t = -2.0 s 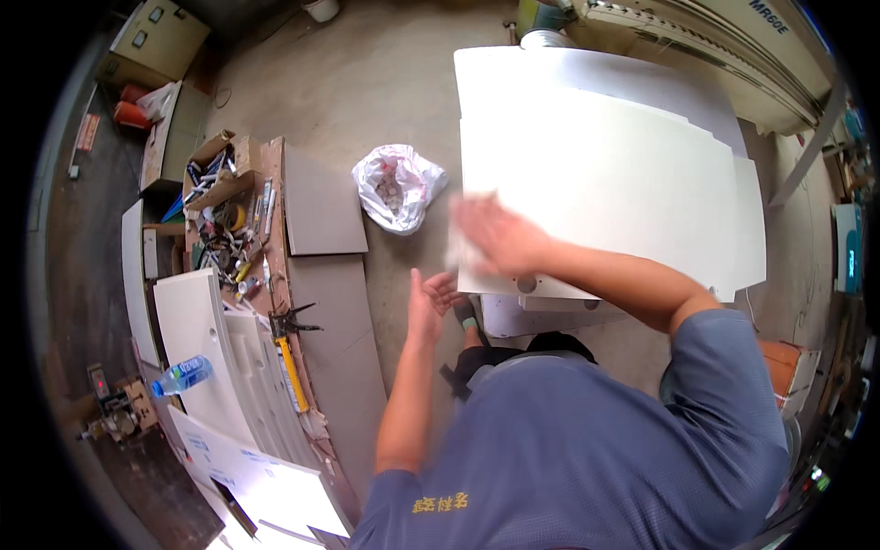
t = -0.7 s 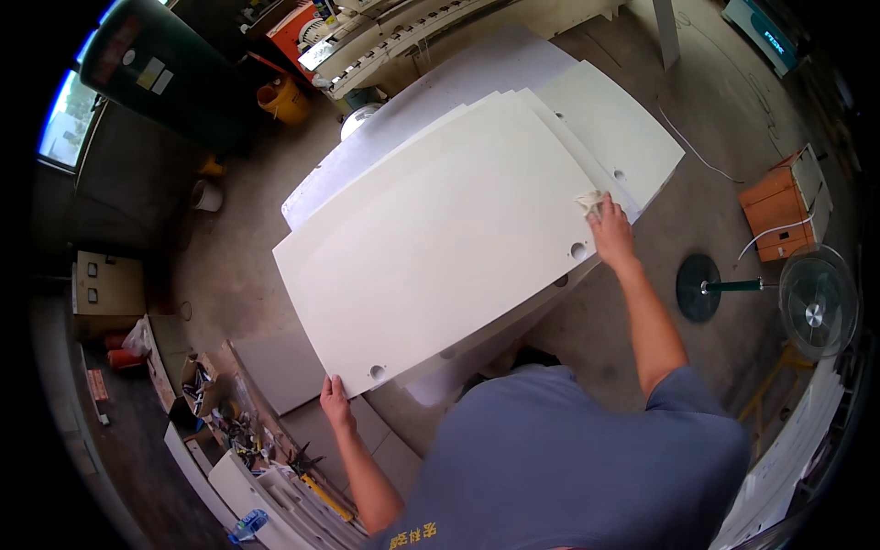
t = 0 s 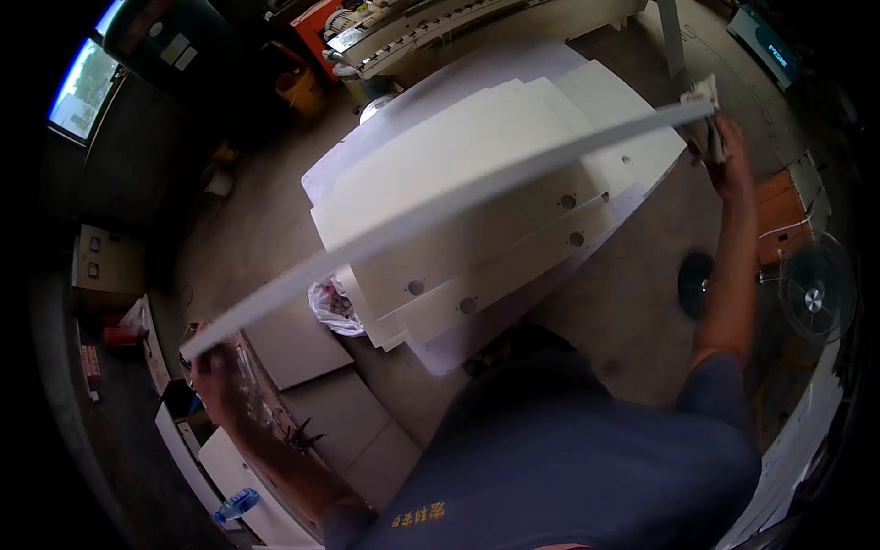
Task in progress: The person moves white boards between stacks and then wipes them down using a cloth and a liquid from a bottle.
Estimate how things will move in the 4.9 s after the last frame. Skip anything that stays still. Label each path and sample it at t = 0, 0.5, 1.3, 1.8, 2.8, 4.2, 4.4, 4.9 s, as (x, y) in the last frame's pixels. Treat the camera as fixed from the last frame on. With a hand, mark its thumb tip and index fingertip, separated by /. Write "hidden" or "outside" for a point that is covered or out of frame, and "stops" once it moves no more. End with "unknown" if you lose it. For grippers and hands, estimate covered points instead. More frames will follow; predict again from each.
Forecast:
beige wiping cloth: (703, 121) (596, 103) (444, 324) (337, 339) (514, 106) (593, 205) (537, 271) (607, 201)
large white board with blue-printed back: (447, 206) (438, 162) (435, 230) (383, 247) (415, 221) (449, 244) (453, 237) (454, 230)
left hand: (210, 346)/(209, 331) (282, 266)/(290, 279) (312, 335)/(344, 323) (315, 352)/(341, 330) (352, 322)/(356, 323) (328, 335)/(335, 336) (329, 329)/(338, 329) (329, 322)/(331, 324)
right hand: (721, 111)/(708, 109) (579, 92)/(588, 110) (453, 352)/(432, 311) (352, 354)/(324, 327) (500, 116)/(508, 97) (594, 229)/(598, 189) (533, 305)/(539, 257) (601, 209)/(624, 193)

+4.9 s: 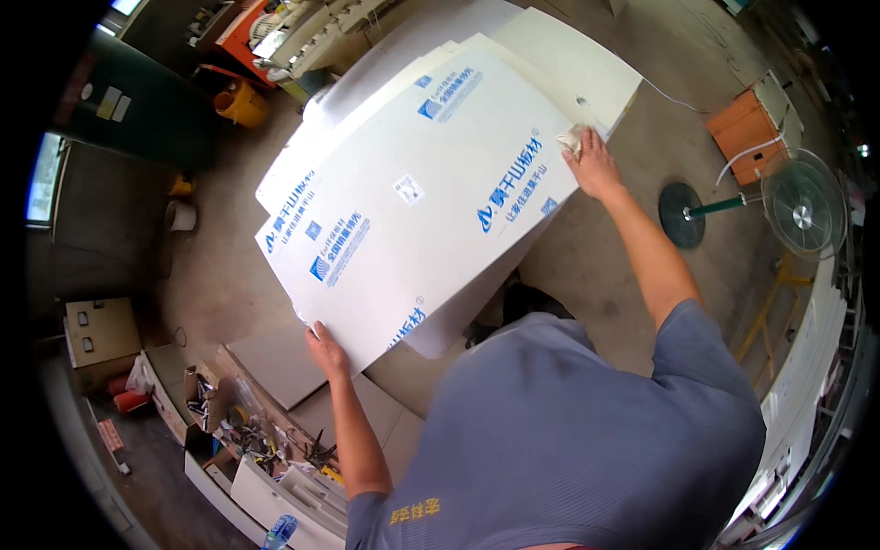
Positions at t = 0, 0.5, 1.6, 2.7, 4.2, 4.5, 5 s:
beige wiping cloth: (572, 140) (587, 165) (752, 411) (763, 413) (784, 359) (788, 356) (803, 378)
large white board with blue-printed back: (419, 199) (435, 224) (766, 334) (809, 333) (815, 323) (813, 323) (831, 334)
left hand: (317, 324)/(320, 325) (284, 331)/(295, 323) (734, 181)/(716, 178) (819, 265)/(811, 256) (818, 269)/(816, 260) (816, 268)/(811, 259) (838, 275)/(833, 277)
right hand: (568, 150)/(588, 129) (579, 164)/(571, 182) (756, 410)/(745, 404) (767, 408)/(759, 404) (787, 362)/(781, 359) (790, 363)/(785, 360) (805, 390)/(802, 384)

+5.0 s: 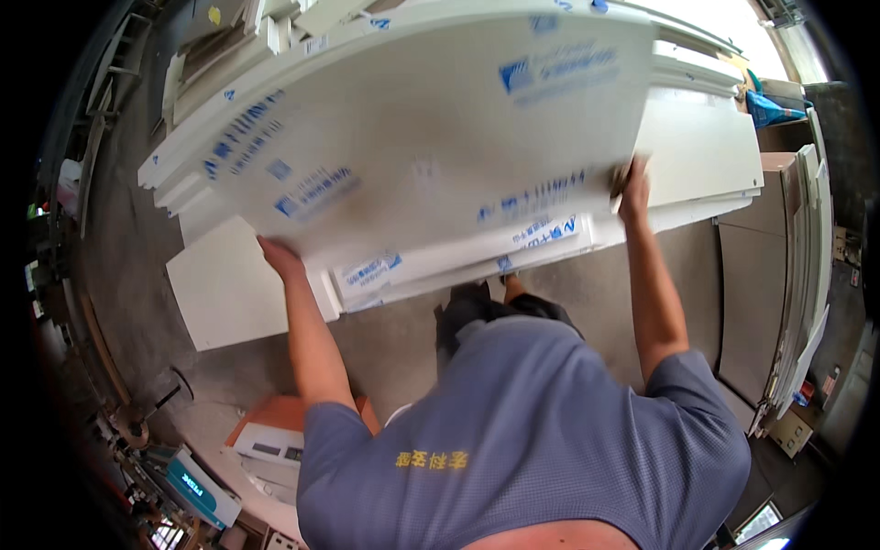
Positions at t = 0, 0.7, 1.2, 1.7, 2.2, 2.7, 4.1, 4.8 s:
beige wiping cloth: (620, 183) (605, 151) (613, 225) (586, 217) (590, 228) (646, 350) (678, 507) (677, 502)
large white board with blue-printed back: (433, 158) (431, 176) (458, 261) (445, 204) (453, 199) (485, 205) hidden hidden
left hand: (256, 236)/(264, 223) (252, 227)/(261, 220) (320, 312)/(319, 311) (353, 284)/(332, 281) (354, 281)/(338, 282) (563, 251)/(543, 224) (709, 479)/(712, 480) (705, 480)/(709, 482)
right hand: (640, 160)/(620, 163) (627, 127)/(615, 122) (611, 216)/(605, 232) (595, 197)/(590, 205) (595, 208)/(592, 219) (662, 346)/(650, 335) (678, 502)/(678, 508) (681, 498)/(675, 508)

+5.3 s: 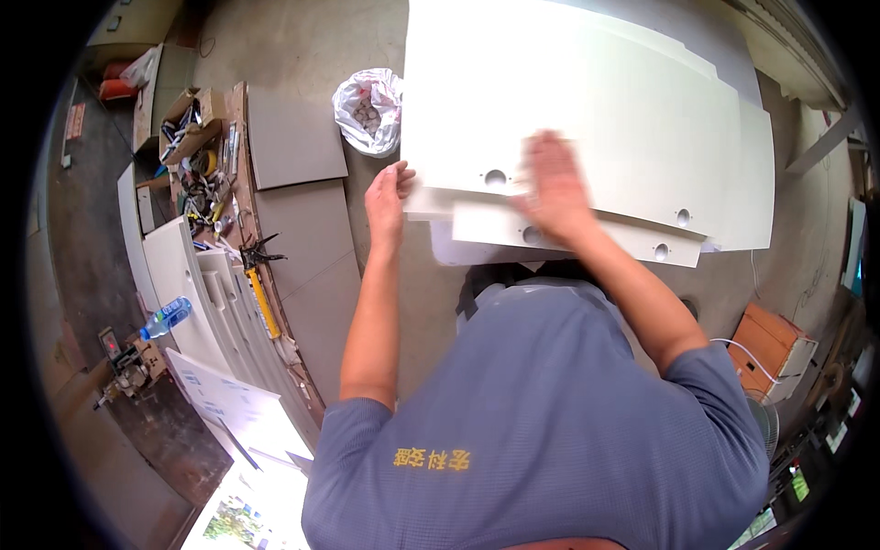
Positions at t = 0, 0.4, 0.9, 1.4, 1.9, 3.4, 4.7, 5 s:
beige wiping cloth: (536, 176) (424, 168) (431, 21) (436, 32) (718, 89) (810, 187) (436, 243) (417, 212)
white board with blue-printed back: (571, 110) (571, 110) (571, 110) (571, 110) (571, 110) (653, 121) (587, 152) (587, 152)
left hand: (392, 167)/(402, 162) (387, 166)/(426, 165) (430, 180)/(433, 178) (418, 185)/(421, 181) (411, 187)/(413, 180) (366, 52)/(363, 40) (382, 185)/(429, 181) (378, 195)/(426, 184)
right hand: (518, 191)/(536, 137) (431, 209)/(411, 159) (418, 42)/(429, 2) (408, 55)/(435, 10) (707, 82)/(734, 85) (824, 183)/(806, 167) (441, 247)/(415, 201) (425, 223)/(406, 175)

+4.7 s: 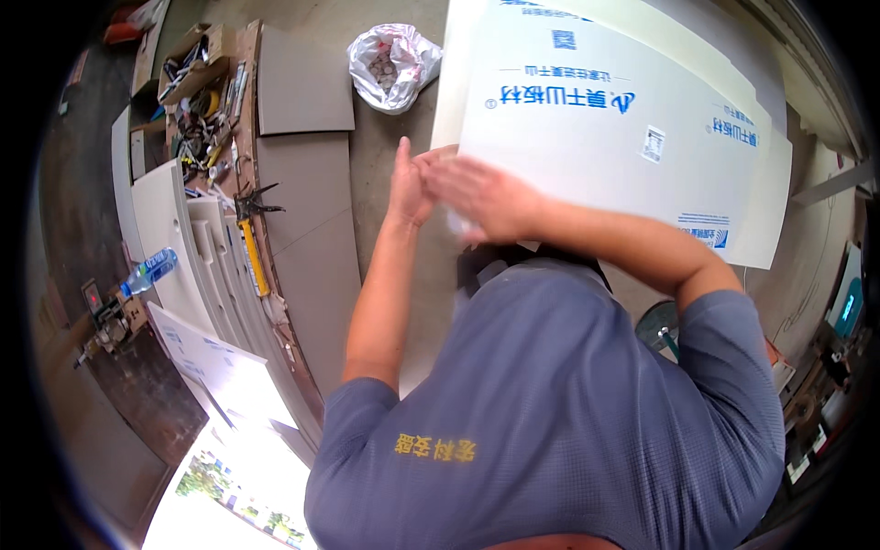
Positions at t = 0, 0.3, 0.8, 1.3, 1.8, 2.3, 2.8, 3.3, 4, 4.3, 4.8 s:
beige wiping cloth: (458, 209) (441, 172) outside (752, 124) (706, 261) (486, 178) hidden hidden (443, 362) (293, 369) (241, 403)
white board with blue-printed back: (626, 144) (626, 144) (626, 144) (637, 143) (633, 144) (633, 141) (640, 133) (630, 138) (175, 304) (155, 353) (184, 422)
narrow white board with blue print: (220, 371) (220, 371) (220, 371) (220, 371) (220, 371) (220, 371) (220, 371) (220, 371) (220, 371) (229, 355) (248, 385)
left hand: (402, 138)/(453, 140) (395, 149)/(448, 143) (463, 159)/(454, 169) (444, 140)/(435, 163) (447, 139)/(446, 153) (398, 130)/(439, 140) (486, 124)/(478, 137) (478, 170)/(466, 181) (147, 381)/(149, 366) (265, 385)/(284, 382) (294, 415)/(300, 407)
right hand: (463, 214)/(440, 160) (448, 185)/(433, 131) (456, 12)/outside (737, 120)/(761, 112) (691, 267)/(724, 237) (455, 238)/(446, 179) (724, 217)/(741, 211) (738, 175)/(734, 178) (404, 354)/(398, 318) (270, 355)/(250, 332) (206, 396)/(208, 382)

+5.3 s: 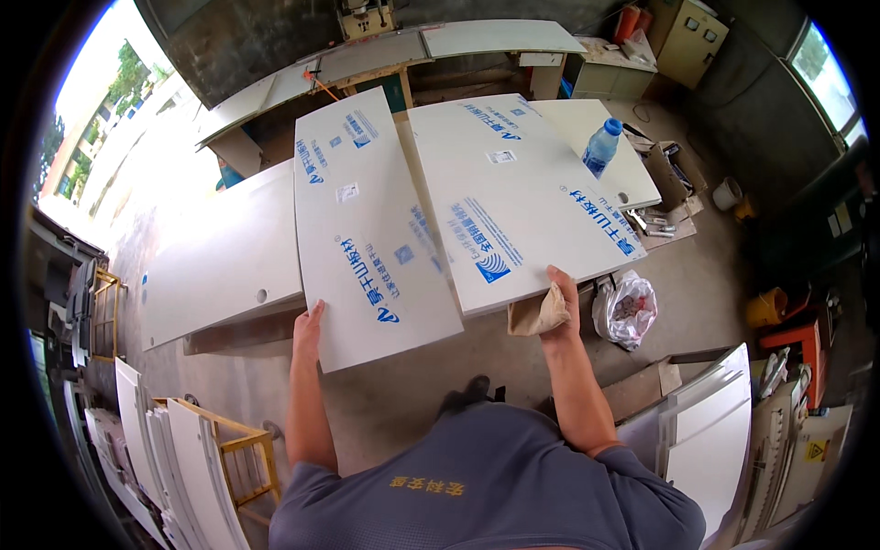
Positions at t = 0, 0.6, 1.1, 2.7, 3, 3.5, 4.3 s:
beige wiping cloth: (536, 312) (534, 319) (581, 387) (669, 446) (667, 444) (743, 397) (734, 396)
white board with blue-printed back: (516, 190) (482, 180) (493, 189) stops
left hand: (322, 299)/(331, 311) (254, 283)/(228, 317) (248, 270)/(221, 297) (661, 417)/(653, 441) (662, 415)/(653, 443) (658, 454)/(653, 452) (652, 451)/(646, 447)
right hand: (555, 270)/(545, 257) (530, 273)/(519, 281) (593, 355)/(578, 366) (660, 456)/(677, 432) (652, 468)/(668, 437) (730, 403)/(746, 395) (725, 395)/(738, 390)

